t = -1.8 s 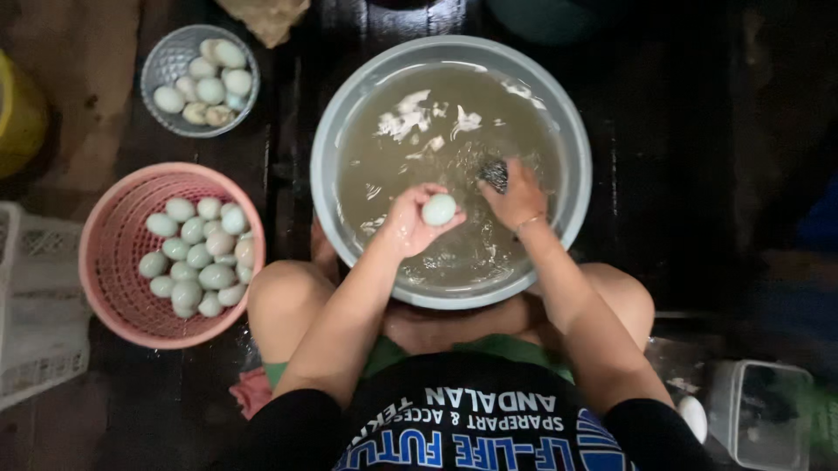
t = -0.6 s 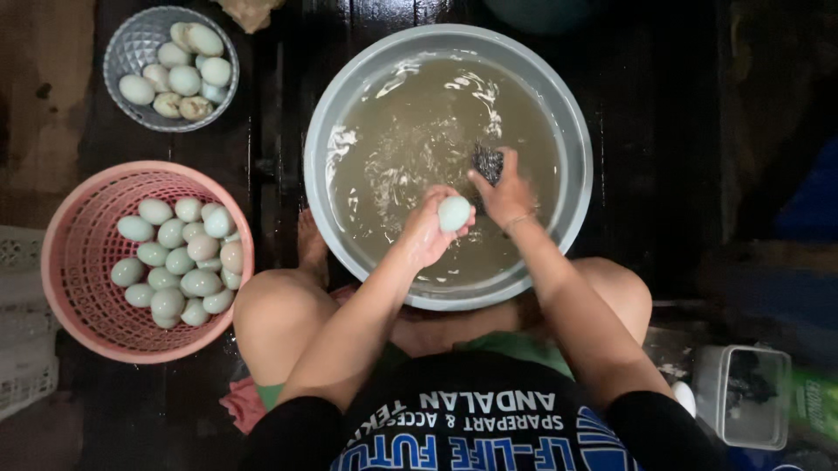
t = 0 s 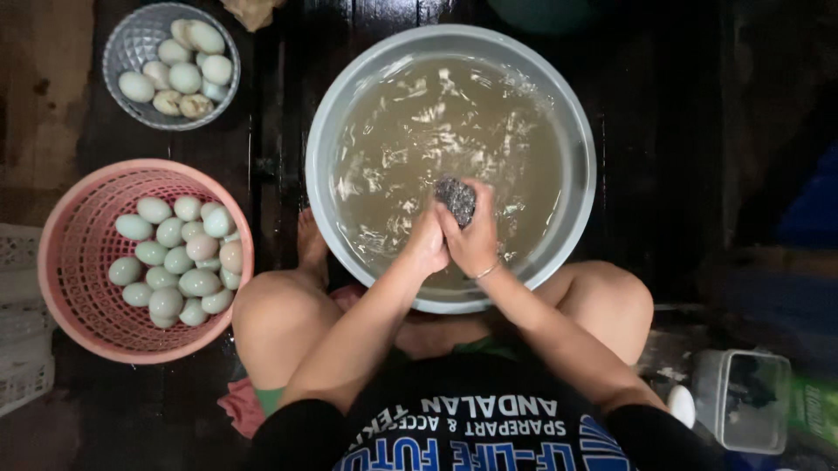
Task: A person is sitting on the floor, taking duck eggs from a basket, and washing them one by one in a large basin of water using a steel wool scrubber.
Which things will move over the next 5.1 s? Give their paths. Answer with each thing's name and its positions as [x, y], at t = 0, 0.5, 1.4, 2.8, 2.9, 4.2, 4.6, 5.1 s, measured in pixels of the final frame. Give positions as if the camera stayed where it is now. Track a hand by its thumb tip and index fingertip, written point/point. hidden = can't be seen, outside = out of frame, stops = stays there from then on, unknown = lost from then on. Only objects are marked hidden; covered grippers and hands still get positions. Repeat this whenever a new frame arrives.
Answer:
steel wool scrubber: [454, 200] [479, 177] [472, 181] [460, 197] [476, 172] [480, 177] [481, 187] [476, 186]
left hand: [446, 183]/[457, 193] [455, 193]/[459, 200] [448, 188]/[461, 202] [444, 193]/[440, 187] [446, 192]/[462, 201] [449, 191]/[461, 196] [441, 184]/[455, 185] [455, 199]/[459, 194]
right hand: [456, 191]/[478, 173] [466, 181]/[482, 173] [460, 183]/[493, 174] [452, 200]/[470, 176] [465, 182]/[485, 163] [466, 179]/[490, 164] [475, 183]/[493, 170] [465, 187]/[482, 171]

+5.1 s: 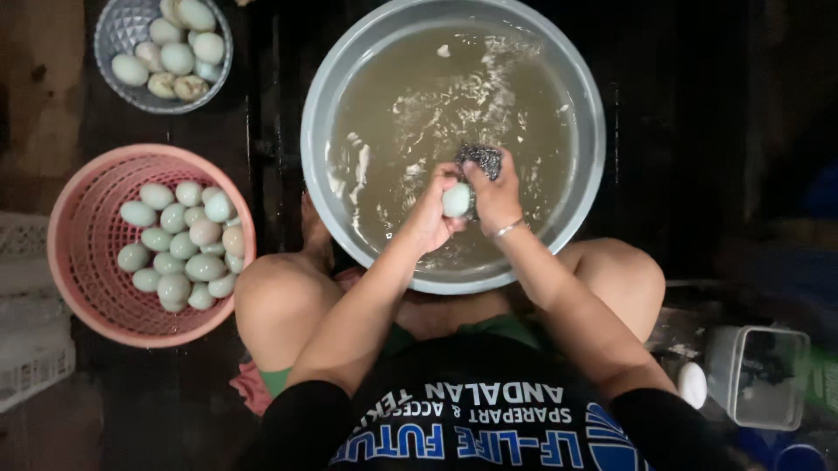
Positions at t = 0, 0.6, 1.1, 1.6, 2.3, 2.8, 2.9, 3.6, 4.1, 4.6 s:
steel wool scrubber: [479, 162] [471, 168] [480, 159] [471, 163] [476, 166] hidden hidden hidden [469, 198] [495, 165]
pale blue duck egg: [456, 200] [440, 192] [460, 199] [454, 199] [456, 196] [331, 106] [226, 108] [191, 170] [182, 195] [182, 195]
left hand: [457, 176]/[461, 172] [430, 163]/[445, 172] [463, 176]/[462, 178] [452, 172]/[469, 181] [456, 168]/[464, 181] [361, 119]/[351, 87] [261, 122]/[233, 93] [216, 165]/[184, 160] [455, 142]/[473, 162] [429, 163]/[451, 174]
right hand: [467, 164]/[485, 146] [466, 160]/[486, 147] [467, 161]/[486, 147] [455, 165]/[470, 154] [457, 175]/[479, 165] [471, 184]/[474, 163] [465, 199]/[468, 181] [513, 198]/[525, 190] [449, 218]/[447, 176] [475, 182]/[491, 158]

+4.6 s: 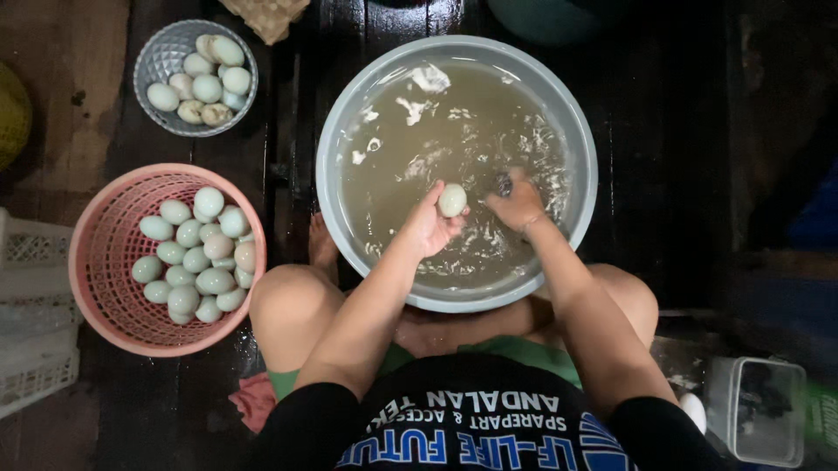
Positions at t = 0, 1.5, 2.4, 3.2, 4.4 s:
steel wool scrubber: [503, 186] [499, 187] [472, 202] [264, 181] [171, 170]
pale blue duck egg: [452, 200] [472, 215] hidden [249, 224] [223, 244]
left hand: [441, 181]/[462, 193] [462, 191]/[479, 198] [454, 202]/[467, 208] [226, 201]/[252, 191] [200, 220]/[203, 205]
right hand: [484, 201]/[499, 180] [480, 195]/[501, 180] [459, 206]/[481, 184] [256, 190]/[260, 162] [172, 198]/[164, 143]

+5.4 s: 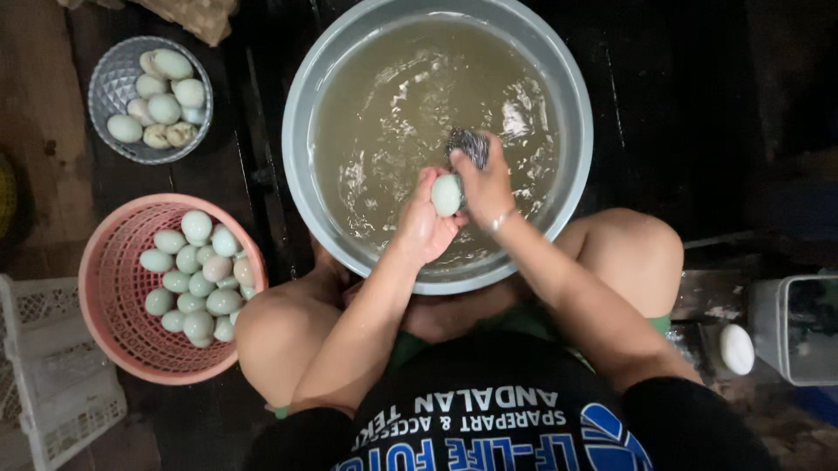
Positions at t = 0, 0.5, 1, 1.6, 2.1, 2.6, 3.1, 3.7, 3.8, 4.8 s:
steel wool scrubber: [467, 148] [465, 153] [471, 164] [470, 156] [481, 166] [468, 162] [465, 157] [454, 179] [468, 151] [454, 168]
left hand: [433, 168]/[445, 174] [431, 164]/[452, 161] [439, 171]/[451, 173] [430, 173]/[443, 177] [420, 162]/[442, 164] [431, 175]/[447, 182] [433, 176]/[449, 182] [425, 168]/[436, 161] [435, 168]/[451, 178] [444, 159]/[463, 177]
right hand: [450, 153]/[473, 134] [449, 176]/[465, 135] [461, 167]/[475, 148] [454, 161]/[474, 139] [474, 182]/[478, 150] [457, 167]/[472, 143] [456, 165]/[475, 144] [439, 181]/[452, 151] [455, 155]/[472, 138] [437, 165]/[457, 140]

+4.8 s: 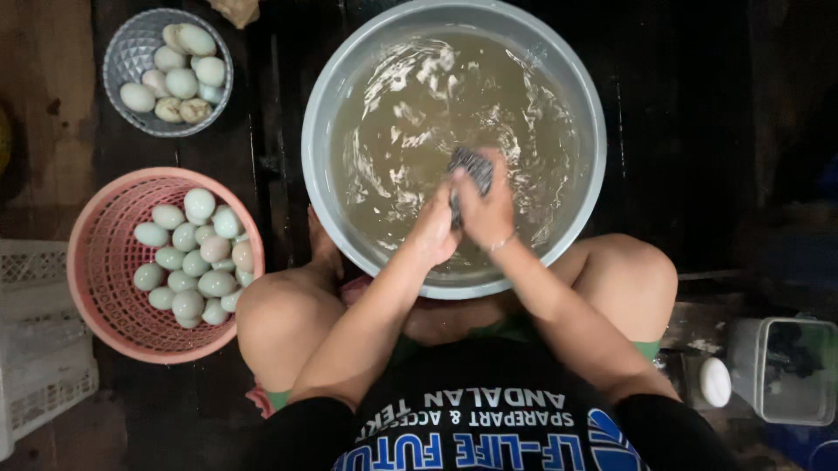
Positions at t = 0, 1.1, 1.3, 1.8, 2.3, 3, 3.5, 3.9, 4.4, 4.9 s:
steel wool scrubber: [470, 171] [486, 154] [487, 150] [477, 169] [484, 155] [480, 162] [477, 164] [496, 178] stops
pale blue duck egg: hidden [460, 197] [454, 191] [461, 200] [460, 202] [460, 203] [457, 204] [450, 198] [283, 129] [160, 229]
left hand: [462, 161]/[478, 181] [449, 174]/[470, 184] [442, 165]/[454, 181] [455, 174]/[458, 181] [454, 178]/[463, 186] [455, 176]/[468, 182] [455, 178]/[458, 183] [477, 197]/[462, 176] [346, 131]/[345, 96] [183, 220]/[152, 226]
right hand: [454, 167]/[475, 144] [472, 156]/[496, 140] [467, 163]/[490, 132] [465, 168]/[482, 153] [473, 156]/[492, 142] [462, 164]/[476, 155] [460, 168]/[494, 149] [493, 198]/[504, 159] [491, 188]/[507, 160] [493, 194]/[502, 154]

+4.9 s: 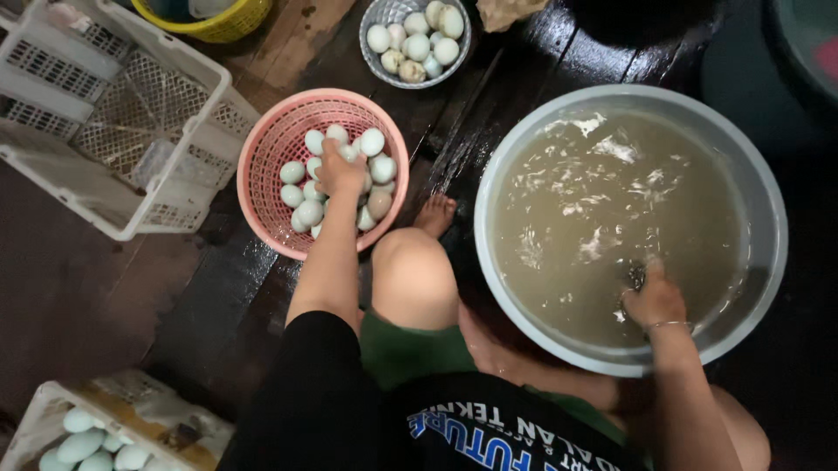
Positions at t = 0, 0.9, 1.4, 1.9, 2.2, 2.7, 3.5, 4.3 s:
steel wool scrubber: [636, 276] hidden hidden [647, 256] [600, 256] [637, 251] [618, 267] [625, 253]
pale blue duck egg: [348, 153] [370, 168] stops
pale blue duck egg: hidden hidden hidden [578, 236] [582, 252] [589, 280] hidden [592, 274]
left hand: [361, 155]/[338, 147] [537, 271]/[555, 240] [538, 255]/[572, 236] [587, 216]/[585, 223] [578, 225]/[595, 243] [595, 253]/[601, 259] [587, 261]/[597, 263] [604, 247]/[604, 265]
right hand: [622, 287]/[651, 258] [606, 301]/[610, 306] [574, 304]/[586, 307] [628, 258]/[654, 259] [602, 255]/[625, 246] [617, 255]/[636, 251] [615, 254]/[652, 259] [599, 260]/[631, 257]

